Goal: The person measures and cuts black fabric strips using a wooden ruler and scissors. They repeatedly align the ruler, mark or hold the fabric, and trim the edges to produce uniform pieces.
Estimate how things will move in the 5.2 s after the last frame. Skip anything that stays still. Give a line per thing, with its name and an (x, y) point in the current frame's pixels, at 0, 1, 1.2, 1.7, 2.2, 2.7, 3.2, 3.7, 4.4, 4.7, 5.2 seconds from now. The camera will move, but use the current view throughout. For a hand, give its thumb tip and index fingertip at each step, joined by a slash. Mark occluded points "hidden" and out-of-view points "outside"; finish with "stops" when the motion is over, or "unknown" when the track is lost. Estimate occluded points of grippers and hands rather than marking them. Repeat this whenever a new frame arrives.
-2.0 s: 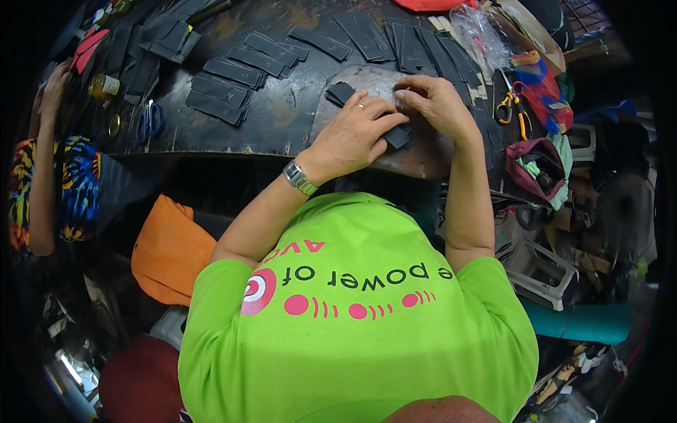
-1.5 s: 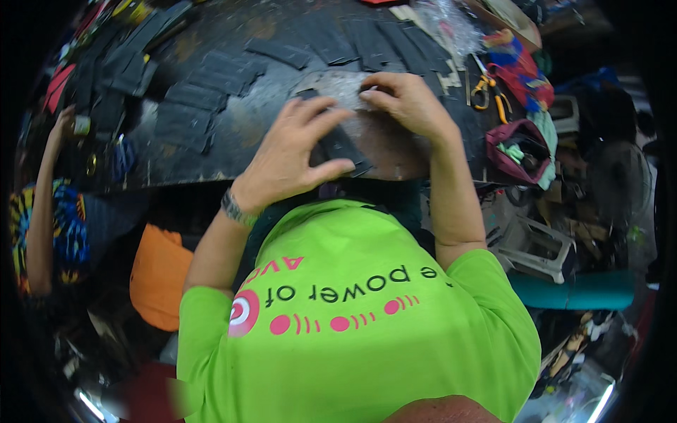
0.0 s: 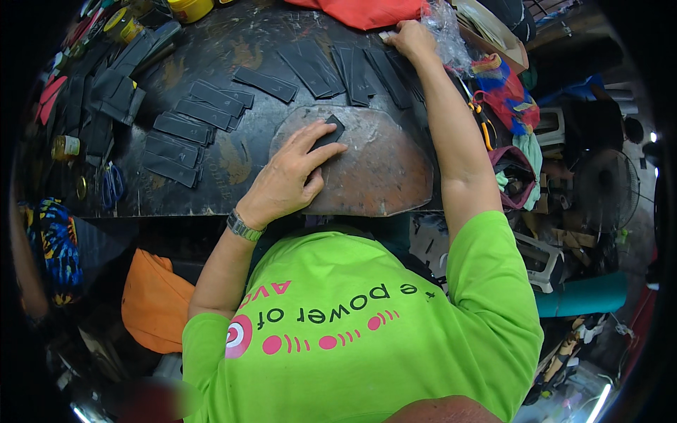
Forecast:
stack of black fabric strips: (322, 137) (323, 137) (323, 137) (324, 148) (308, 165) stops
glossy taped wooden ruler strip: (389, 38) (389, 40) (388, 39) (417, 31) (348, 68) (327, 72) (314, 72) (288, 60) stops
right hand: (386, 39)/(399, 28) (390, 44)/(384, 27) (391, 48)/(382, 32) (402, 15)/outside (302, 132)/(281, 130) (435, 102)/(441, 94) (453, 87)/(460, 84) (464, 93)/(467, 93) (454, 184)/(458, 176) (457, 177)/(460, 170) (462, 173)/(462, 163)

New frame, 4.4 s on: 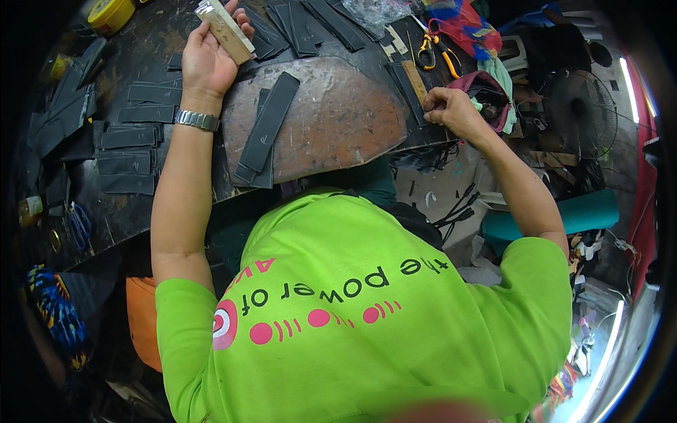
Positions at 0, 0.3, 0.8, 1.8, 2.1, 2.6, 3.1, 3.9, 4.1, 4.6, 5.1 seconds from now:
tan wooden ruler strip: (416, 85) (417, 91) (417, 85) (391, 90) (314, 38) (268, 45) (259, 37) (263, 108) (317, 107) hidden hidden
tan ruler strip with grey back: hidden hidden hidden hidden hidden hidden (405, 46) (426, 37) (398, 53) (303, 122) (298, 125)
glossy taped wooden ruler strip: (226, 35) (227, 34) (227, 35) (233, 34) (252, 39) (247, 43) (233, 36) (244, 117) (296, 116) (270, 141) (267, 141)
crumpled clear plastic bag: (379, 11) (379, 11) (379, 11) (379, 11) (379, 11) (379, 11) (379, 11) (379, 11) (379, 11) outside outside
left hand: (205, 23)/(235, 1) (209, 23)/(235, 3) (209, 23)/(235, 3) (213, 21)/outside (243, 17)/(269, 9) (257, 21)/(269, 13) (247, 15)/(256, 5) (251, 98)/(250, 69) (319, 102)/(309, 73) (277, 111)/(273, 85) (270, 113)/(268, 89)
right hand: (426, 118)/(429, 110) (427, 111)/(429, 103) (432, 105)/(430, 95) (418, 103)/(413, 88) (336, 61)/(335, 48) (380, 40)/(393, 36) (396, 45)/(409, 39) (434, 36)/(434, 40) (419, 56)/(411, 59) (397, 13)/outside outside

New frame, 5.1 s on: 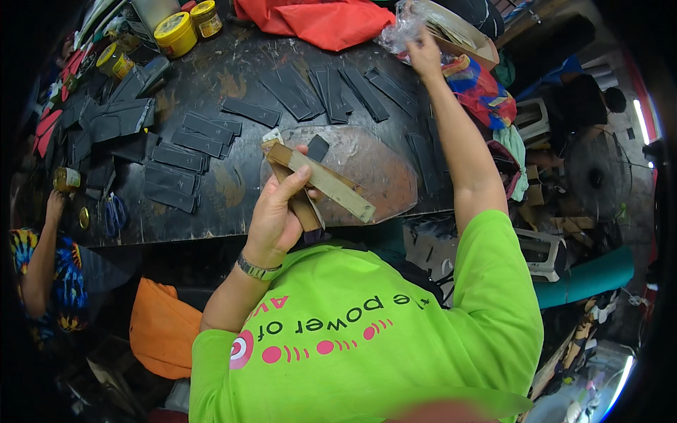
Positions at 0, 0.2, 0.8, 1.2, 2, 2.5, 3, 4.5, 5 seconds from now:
tan wooden ruler strip: hidden hidden hidden hidden hidden hidden (267, 179) (313, 187) (356, 195)
tan ruler strip with grey back: (323, 182) (322, 180) (322, 176) (307, 184) (310, 194) (317, 196) (357, 181) (415, 146) (407, 165)
brown ruler strip with grey back: hidden hidden hidden hidden (300, 179) (307, 183) (247, 180) (280, 188) (328, 188)
glossy taped wooden ruler strip: (295, 190) (295, 189) (295, 185) (289, 176) (287, 177) (293, 178) (230, 175) (265, 183) (315, 182)
crumpled clear plastic bag: (405, 31) (403, 41) (401, 36) (397, 56) stops
left hand: (301, 168)/(302, 147) (301, 168)/(303, 147) (300, 160)/(304, 140) (304, 155)/(308, 139) (307, 148)/(312, 144) (308, 145)/(319, 149) (241, 147)/(252, 144) (284, 162)/(298, 159) (341, 165)/(352, 165)
right hand: (403, 40)/(415, 27) (382, 55)/(392, 43) (396, 54)/(408, 42) (343, 159)/(346, 159) (330, 180)/(318, 134) (339, 185)/(327, 147) (395, 190)/(386, 185) (424, 159)/(426, 150) (395, 185)/(391, 179)

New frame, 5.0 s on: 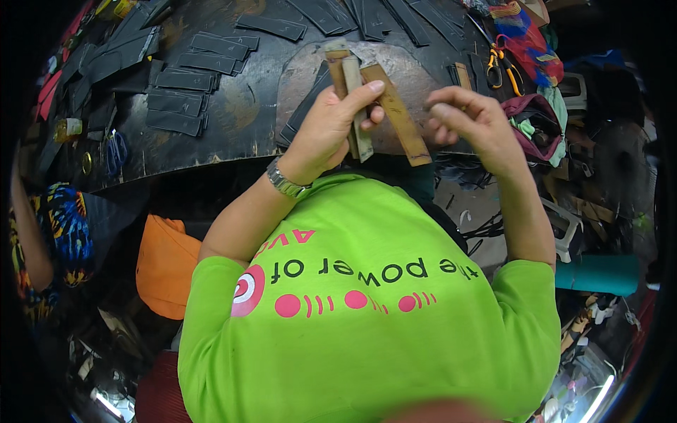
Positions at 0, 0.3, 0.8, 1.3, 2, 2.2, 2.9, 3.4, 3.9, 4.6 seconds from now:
tan wooden ruler strip: (397, 114) (399, 117) (469, 46) (450, 27) (442, 23) stops
brown ruler strip with grey back: (358, 108) (359, 113) (341, 108) (337, 94) (347, 52) (335, 80) (346, 79) (427, 24) (412, 22) (404, 23)
glossy taped wooden ruler strip: (343, 100) (345, 108) (323, 107) (317, 99) (324, 97) (328, 100) (327, 103) (323, 103) (330, 96) (321, 80)
left hand: (376, 83)/(388, 86) (373, 83)/(392, 88) (330, 83)/(361, 72) (312, 73)/(341, 58) (323, 73)/(345, 55) (324, 75)/(346, 57) (328, 77)/(345, 62) (327, 112)/(333, 67) (325, 99)/(337, 60) (315, 75)/(328, 50)
right hand: (436, 115)/(432, 109) (409, 125)/(407, 123) (476, 61)/(471, 50) (460, 29)/(462, 18) (375, 81)/(368, 65) (379, 94)/(363, 73) (389, 90)/(383, 75) (441, 36)/(438, 30) (427, 33)/(432, 23) (351, 117)/(361, 93)

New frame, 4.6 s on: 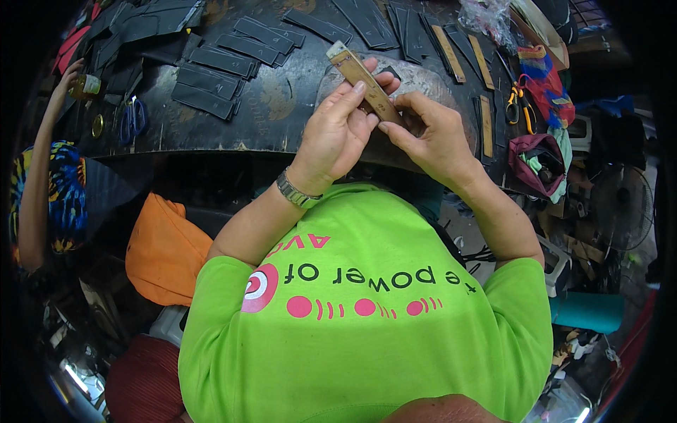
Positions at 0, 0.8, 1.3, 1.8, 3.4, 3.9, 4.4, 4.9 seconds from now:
glossy taped wooden ruler strip: (369, 91) (394, 73) (364, 25) stops
glossy brown ruler strip with pale back: hidden (371, 84) (358, 80) (344, 75) (362, 32) (348, 5) (412, 13) (434, 32)
dark brown marked ruler strip: hidden hidden hidden (374, 104) (357, 94) (338, 91) (338, 88) (344, 89)
right hand: (385, 131)/(396, 110) (419, 98)/(420, 92) (381, 32)/(383, 22) (380, 98)/(378, 84) (395, 47)/(387, 43) (373, 8)/(367, 1) (431, 30)/(426, 24) (447, 53)/(443, 45)

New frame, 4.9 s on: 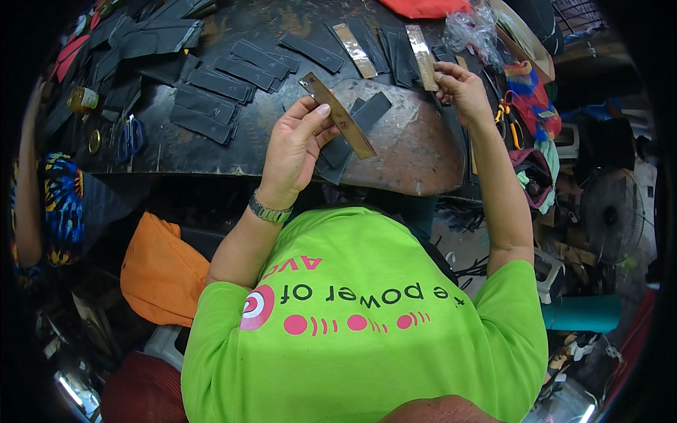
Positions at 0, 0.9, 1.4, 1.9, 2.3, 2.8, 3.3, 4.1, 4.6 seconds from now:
glossy taped wooden ruler strip: (355, 51) (355, 50) (352, 47) (358, 48) (373, 99) (368, 138) stops
glossy brown ruler strip with pale back: (423, 58) (390, 124) stops
dark brown marked ruler strip: (337, 115) (320, 109) (316, 107) (306, 103) (291, 111) (289, 129) (309, 90) (324, 65) (324, 68)
left hand: (321, 108)/(329, 93) (310, 105)/(313, 95) (301, 101)/(304, 92) (286, 100)/(288, 85) (275, 104)/(279, 89) (281, 108)/(295, 96) (317, 96)/(318, 72) (320, 71)/(332, 53) (312, 78)/(332, 55)
right hand: (435, 75)/(431, 67) (368, 69)/(374, 52) (362, 66)/(368, 50) (369, 57)/(368, 52) (404, 112)/(395, 92) (405, 136)/(401, 123) (387, 133)/(372, 104) (405, 130)/(410, 113) (360, 62)/(369, 37)

